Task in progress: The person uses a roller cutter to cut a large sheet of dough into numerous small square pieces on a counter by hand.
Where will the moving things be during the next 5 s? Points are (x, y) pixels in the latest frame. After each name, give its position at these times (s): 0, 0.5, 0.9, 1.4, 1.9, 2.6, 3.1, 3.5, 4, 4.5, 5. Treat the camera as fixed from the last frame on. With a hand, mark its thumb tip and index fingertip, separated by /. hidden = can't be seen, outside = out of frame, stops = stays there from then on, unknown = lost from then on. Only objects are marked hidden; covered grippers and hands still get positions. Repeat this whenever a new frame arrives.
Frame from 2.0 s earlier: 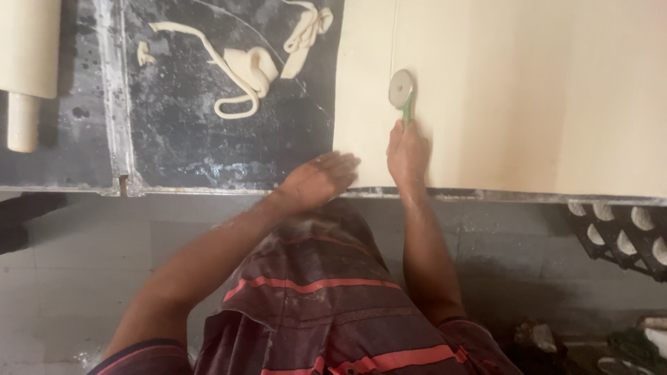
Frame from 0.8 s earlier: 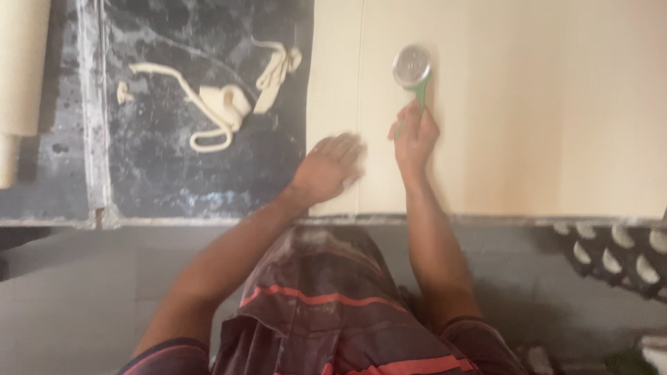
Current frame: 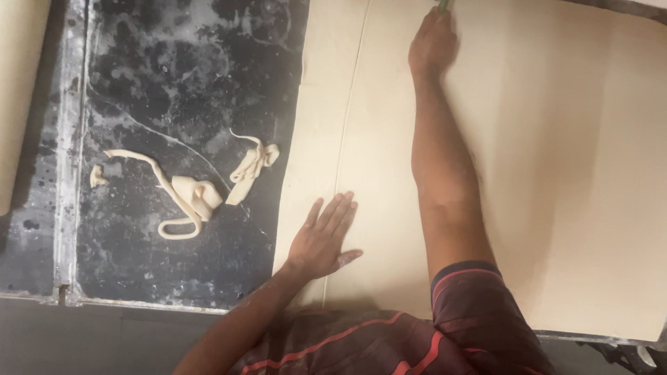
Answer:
green-handled roller cutter: (443, 4) (433, 15) (426, 23) (422, 103) (412, 164) (399, 300) (434, 232) (414, 76) (434, 27) (433, 17) (418, 104)
left hand: (362, 254)/(351, 203) (360, 252)/(348, 203) (361, 254)/(350, 204) (374, 261)/(362, 211) (367, 290)/(355, 238) (361, 303)/(349, 253) (369, 293)/(355, 244) (378, 251)/(367, 204) (378, 245)/(365, 196) (377, 243)/(364, 195) (379, 249)/(364, 203)
right hand: (434, 12)/(432, 24) (427, 12)/(427, 15) (416, 40)/(418, 48) (414, 124)/(418, 129) (405, 189)/(407, 194) (390, 330)/(392, 332) (422, 264)/(416, 264) (408, 99)/(404, 108) (427, 44)/(428, 49) (424, 31)/(428, 37) (412, 126)/(416, 128)

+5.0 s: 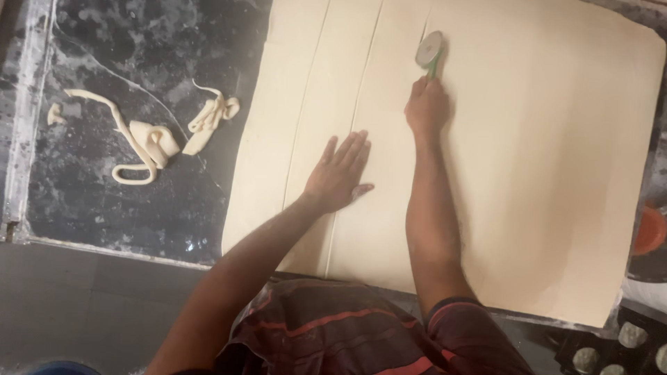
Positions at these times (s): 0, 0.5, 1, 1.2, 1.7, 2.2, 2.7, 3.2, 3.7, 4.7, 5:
green-handled roller cutter: (431, 56) (430, 122) (421, 214) (415, 258) (451, 196) outside outside (498, 9) (485, 44) (462, 223) (459, 286)
left hand: (374, 189)/(366, 143) (370, 235)/(362, 187) (381, 239)/(372, 192) (382, 238)/(373, 191) (388, 213)/(374, 173) (410, 207)/(402, 161) (412, 208)/(402, 161) (412, 208)/(402, 161) (408, 212)/(399, 164) (423, 253)/(412, 204) (428, 257)/(416, 208)
right hand: (422, 78)/(425, 83) (418, 145)/(420, 152) (411, 241)/(414, 244) (407, 285)/(410, 285) (442, 228)/(434, 228) (482, 14)/(475, 25) outside outside (472, 67)/(472, 74) (453, 250)/(458, 253) (450, 317)/(454, 323)

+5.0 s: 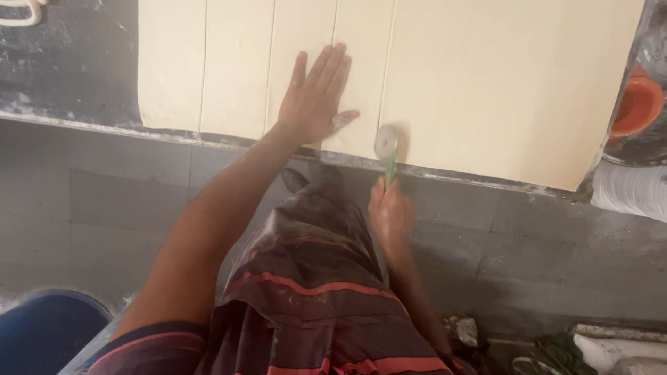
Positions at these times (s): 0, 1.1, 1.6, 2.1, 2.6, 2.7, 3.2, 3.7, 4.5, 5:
green-handled roller cutter: (389, 153) outside outside outside outside outside (435, 37) (414, 170) outside outside
left hand: (355, 113)/(343, 55) (377, 101)/(368, 45) (381, 97)/(368, 44) (379, 97)/(369, 42) (376, 104)/(366, 47) (375, 107)/(366, 50) (378, 114)/(370, 57) (381, 124)/(374, 70) (425, 113)/(421, 59) (422, 112)/(417, 58)
right hand: (378, 182)/(383, 192) outside outside outside outside outside (422, 68)/(426, 76) (401, 197)/(405, 204) outside outside

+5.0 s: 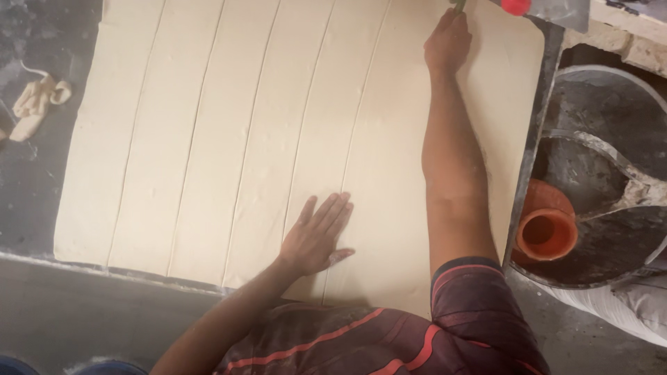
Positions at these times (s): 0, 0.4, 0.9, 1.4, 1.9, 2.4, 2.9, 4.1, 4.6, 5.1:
green-handled roller cutter: (459, 4) outside (434, 59) (411, 142) (400, 218) (392, 318) (441, 190) (486, 19) (469, 110) (450, 204)
left hand: (353, 252)/(347, 202) (350, 253)/(344, 204) (348, 255)/(342, 204) (350, 270)/(341, 217) (346, 285)/(338, 231) (350, 300)/(341, 249) (382, 282)/(362, 228) (389, 282)/(385, 230) (397, 278)/(393, 224) (398, 291)/(392, 240)
right hand: (450, 9)/(448, 20) (445, 5)/(449, 15) (421, 82)/(425, 89) (400, 166)/(403, 174) (391, 245)/(395, 249) (381, 351)/(386, 355) (429, 218)/(420, 219) (475, 30)/(479, 37) (456, 132)/(457, 139) (441, 228)/(443, 231)

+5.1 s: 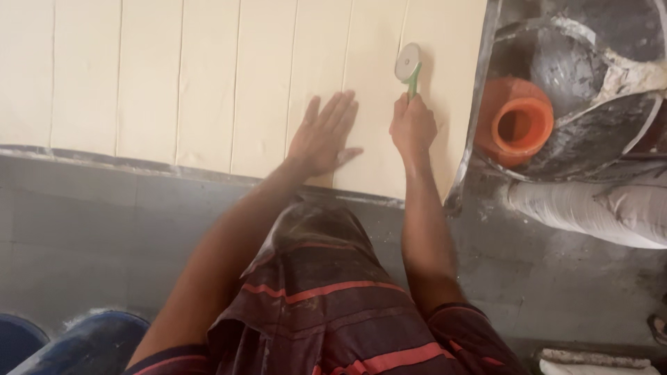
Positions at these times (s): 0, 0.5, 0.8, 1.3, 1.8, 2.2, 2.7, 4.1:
green-handled roller cutter: (411, 72) (400, 183) (398, 212) outside outside outside outside (424, 208)
left hand: (360, 151)/(353, 101) (365, 168)/(357, 120) (364, 167)/(358, 118) (385, 167)/(381, 114) (373, 156)/(370, 104) (374, 155)/(371, 102) (379, 157)/(376, 104) (383, 195)/(377, 145)
right hand: (402, 97)/(405, 105) (393, 207)/(395, 211) (389, 236)/(387, 243) (448, 16)/(440, 30) outside outside (451, 4)/(449, 20) (415, 234)/(417, 242)

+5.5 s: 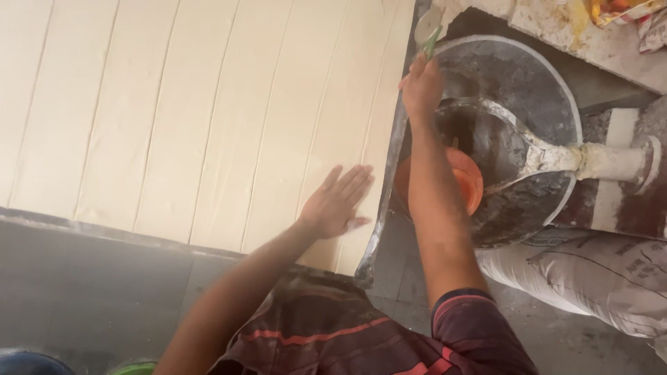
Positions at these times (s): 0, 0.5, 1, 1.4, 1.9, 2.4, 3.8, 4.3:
green-handled roller cutter: (429, 36) (427, 25) (432, 11) (422, 41) (412, 69) (398, 120) (376, 297) (436, 311)
left hand: (369, 221)/(369, 175) (372, 217)/(371, 171) (373, 217)/(373, 170) (371, 220)/(372, 172) (372, 221)/(371, 174) (370, 227)/(368, 179) (369, 244)/(385, 217) (400, 241)/(401, 236)
right hand: (421, 55)/(412, 65) (417, 43)/(409, 57) (426, 20)/(424, 34) (414, 60)/(410, 76) (404, 92)/(400, 107) (390, 141)/(387, 154) (365, 328)/(369, 327) (421, 335)/(412, 333)

